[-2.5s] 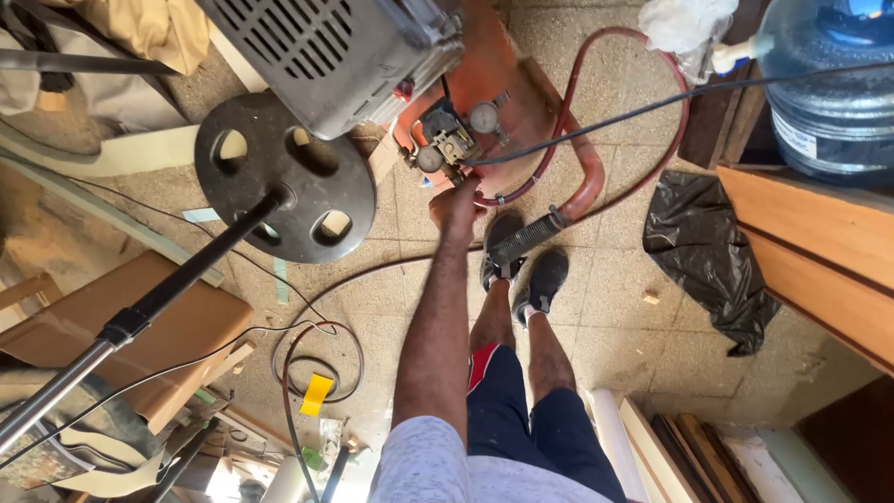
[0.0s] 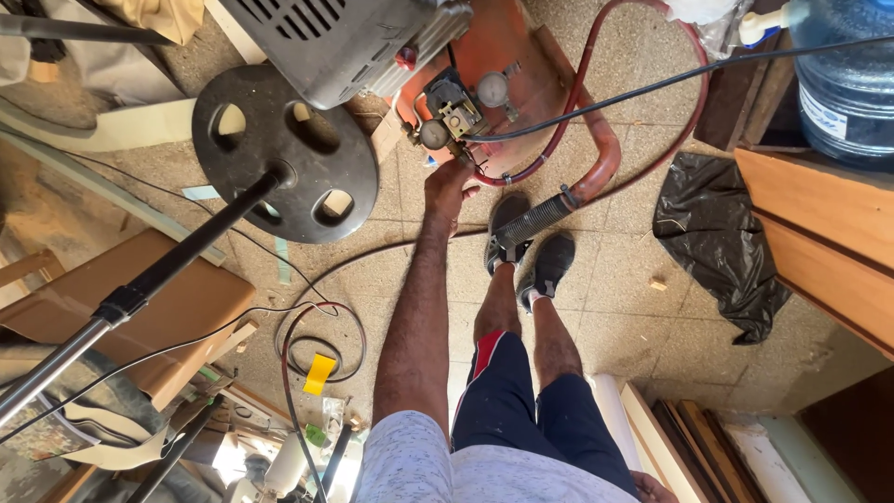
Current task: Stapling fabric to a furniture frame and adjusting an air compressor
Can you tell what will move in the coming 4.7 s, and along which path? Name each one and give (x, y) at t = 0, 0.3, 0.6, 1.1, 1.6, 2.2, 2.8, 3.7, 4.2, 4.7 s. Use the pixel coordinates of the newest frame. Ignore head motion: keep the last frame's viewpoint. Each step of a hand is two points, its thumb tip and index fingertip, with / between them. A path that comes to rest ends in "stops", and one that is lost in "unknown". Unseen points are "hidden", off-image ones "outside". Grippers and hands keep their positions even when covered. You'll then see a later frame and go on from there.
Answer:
red air hose: (566, 123) (564, 126) (568, 130) (579, 141) (584, 137) (566, 175) (544, 271) (574, 328) (578, 286) (560, 304)
left hand: (474, 163)/(473, 160) (482, 164)/(483, 168) (491, 162)/(491, 160) (496, 164)/(496, 154) (500, 160)/(510, 157) (497, 161)/(506, 149) (505, 184)/(506, 175) (486, 168)/(497, 160) (490, 152)/(497, 165) (496, 149)/(499, 169)

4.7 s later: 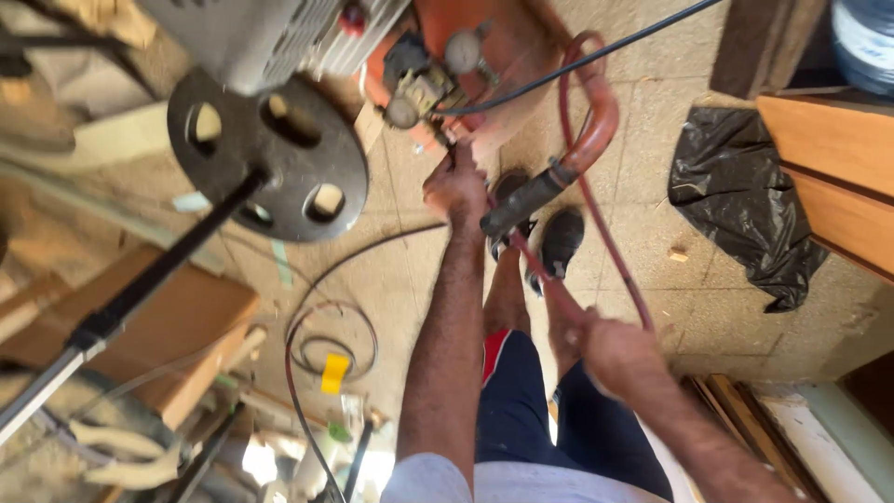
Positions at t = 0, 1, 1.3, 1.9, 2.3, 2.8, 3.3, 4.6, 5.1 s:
red air hose: (559, 296) (539, 260) (540, 260) (505, 278) (513, 246) (513, 242) (533, 235) (549, 340) (543, 345)
left hand: (471, 133)/(478, 155) (455, 153)/(470, 135) (465, 163)/(467, 139) (471, 141)/(464, 147) (447, 142)/(452, 138) (451, 141)/(452, 140) (481, 181)/(466, 162) (472, 279)/(472, 291) (477, 272)/(489, 295)
right hand: (584, 328)/(588, 340) (586, 358)/(588, 342) (589, 355)/(588, 346) (589, 352)/(586, 345) (588, 350)/(589, 342) (551, 274)/(556, 264) (555, 288)/(556, 279) (646, 35)/(665, 8) (652, 87)/(654, 67)

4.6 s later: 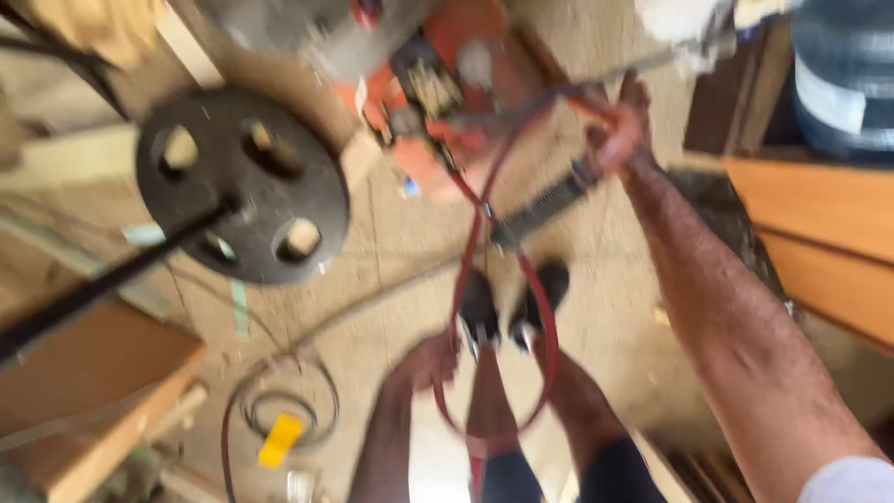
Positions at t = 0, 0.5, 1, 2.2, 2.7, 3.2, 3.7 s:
red air hose: (538, 405) (538, 404) (524, 440) outside outside (601, 346) (337, 336)
left hand: (452, 332)/(453, 346) (460, 323)/(473, 350) (455, 349)/(469, 371) (441, 427)/(439, 402) (313, 397)/(315, 418) unknown
right hand: (624, 102)/(641, 81) (652, 123)/(652, 104) (545, 300)/(527, 263) outside/(564, 496) (579, 452)/(570, 446) (595, 352)/(581, 351) (510, 360)/(512, 345)

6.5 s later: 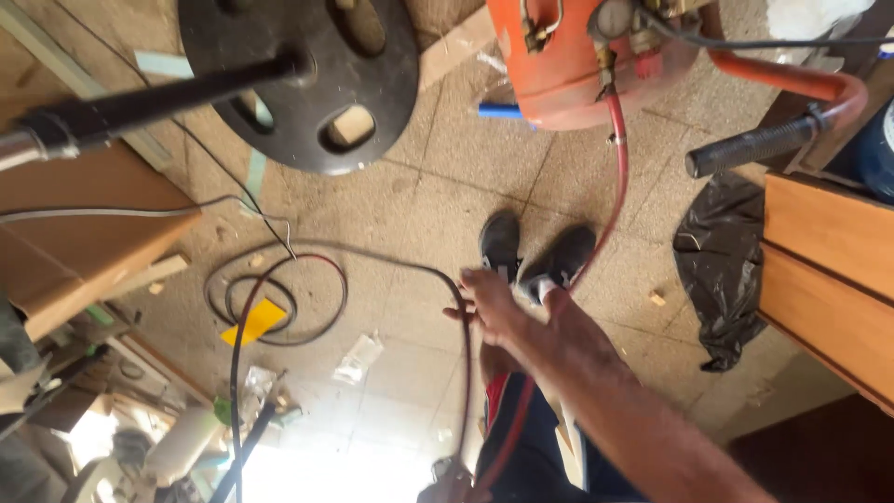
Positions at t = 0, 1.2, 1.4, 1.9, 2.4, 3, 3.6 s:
red air hose: (524, 405) (470, 349) (548, 348) (869, 331) (617, 424) (514, 382) (469, 210)
left hand: (485, 488)/(473, 476) (359, 461)/(341, 439) unknown
right hand: (461, 270)/(463, 274) (492, 428)/(517, 448) (552, 440)/outside (865, 412)/(839, 424) (563, 340)/(563, 349) (591, 359)/(604, 343) (541, 332)/(540, 334)

